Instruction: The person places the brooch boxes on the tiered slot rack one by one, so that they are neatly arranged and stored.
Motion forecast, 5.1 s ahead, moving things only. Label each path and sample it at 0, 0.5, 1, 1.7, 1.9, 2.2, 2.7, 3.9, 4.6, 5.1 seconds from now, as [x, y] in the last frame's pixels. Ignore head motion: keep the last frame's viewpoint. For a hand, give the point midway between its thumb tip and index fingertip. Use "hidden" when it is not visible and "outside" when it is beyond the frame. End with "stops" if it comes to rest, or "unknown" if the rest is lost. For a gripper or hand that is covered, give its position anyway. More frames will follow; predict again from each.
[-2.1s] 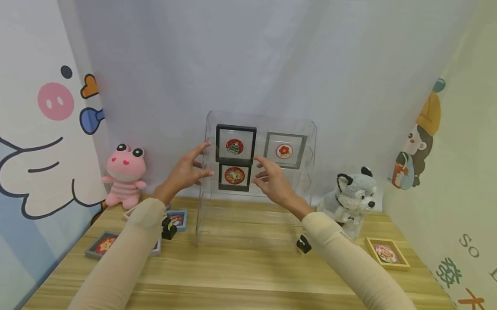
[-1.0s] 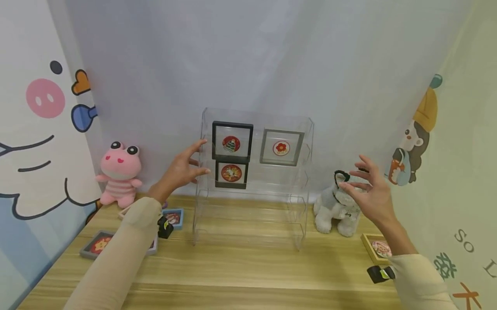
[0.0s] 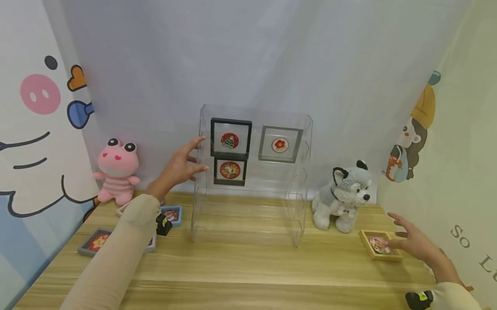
yellow brooch box: [381, 245] [381, 245] [378, 243] [378, 243] [379, 242] [379, 241] [379, 241] [385, 218] [320, 168] [285, 157]
right hand: [375, 223] [372, 235] [367, 236] [370, 237] [370, 236] [371, 235] [376, 235] [381, 209] [322, 163] [287, 153]

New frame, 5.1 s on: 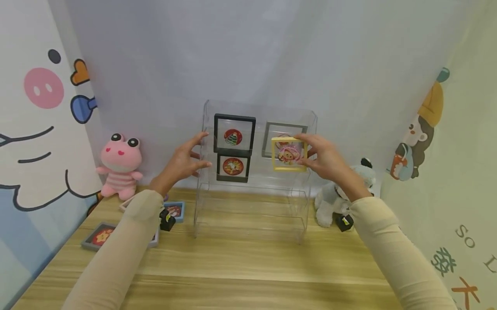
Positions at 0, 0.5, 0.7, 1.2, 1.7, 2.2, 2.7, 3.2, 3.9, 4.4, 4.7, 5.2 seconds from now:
yellow brooch box: [289, 154] [278, 163] [276, 166] [277, 167] [279, 171] stops
left hand: [210, 149] [209, 149] [209, 149] [210, 149] [210, 149] [210, 149] [210, 149] [210, 149] [202, 147] [182, 184] [180, 201] [178, 207]
right hand: [290, 150] [277, 157] [276, 158] [278, 160] [281, 164] [284, 161] [297, 165] [294, 198] [290, 209] stops

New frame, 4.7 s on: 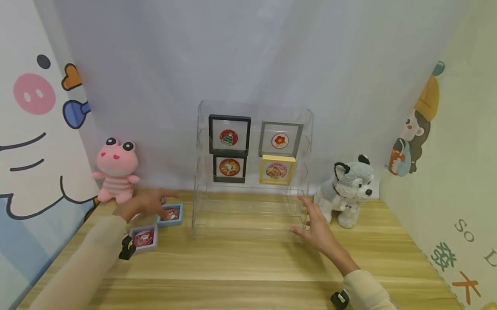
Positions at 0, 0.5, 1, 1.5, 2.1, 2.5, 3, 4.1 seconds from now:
light blue brooch box: [171, 214] [171, 214] [172, 214] [173, 213] [173, 208] [173, 208] [172, 202] [184, 184]
left hand: [177, 204] [176, 209] [173, 210] [175, 209] [176, 205] [173, 202] [171, 194] [182, 177]

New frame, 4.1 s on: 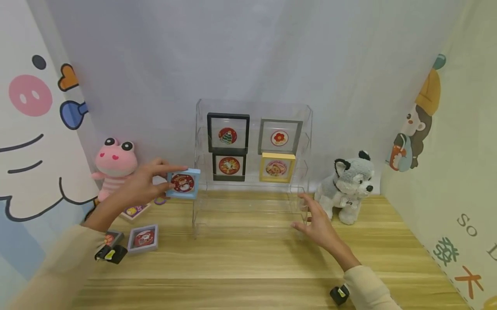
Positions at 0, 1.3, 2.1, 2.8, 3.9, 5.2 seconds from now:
light blue brooch box: [183, 183] [229, 192] [230, 196] [226, 198] stops
left hand: [182, 177] [228, 185] [230, 189] [225, 189] [191, 177] [142, 210]

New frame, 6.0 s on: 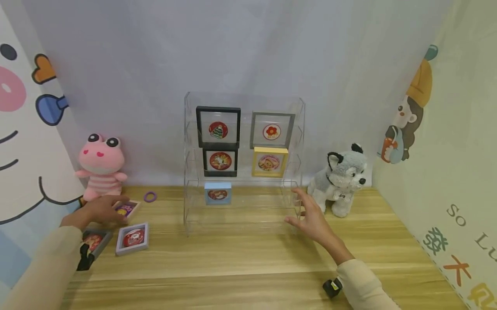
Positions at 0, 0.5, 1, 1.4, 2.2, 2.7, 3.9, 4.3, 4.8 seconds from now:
pale pink brooch box with purple badge: [124, 208] [125, 208] [127, 209] [124, 208] [120, 206] [123, 199] [181, 176] [217, 180] [251, 184]
left hand: [133, 208] [136, 207] [137, 208] [133, 205] [126, 194] [126, 186] [178, 167] [212, 170] [247, 176]

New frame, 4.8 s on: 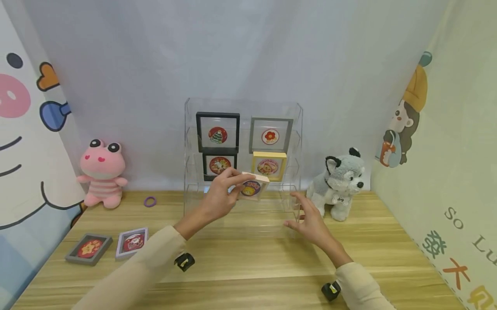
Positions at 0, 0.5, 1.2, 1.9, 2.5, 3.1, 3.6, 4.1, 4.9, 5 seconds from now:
pale pink brooch box with purple badge: [250, 187] [263, 191] [266, 192] stops
left hand: [246, 180] [258, 185] [262, 186] [260, 188] [258, 189] [259, 186] [229, 181] [174, 190] [147, 227] [146, 229]

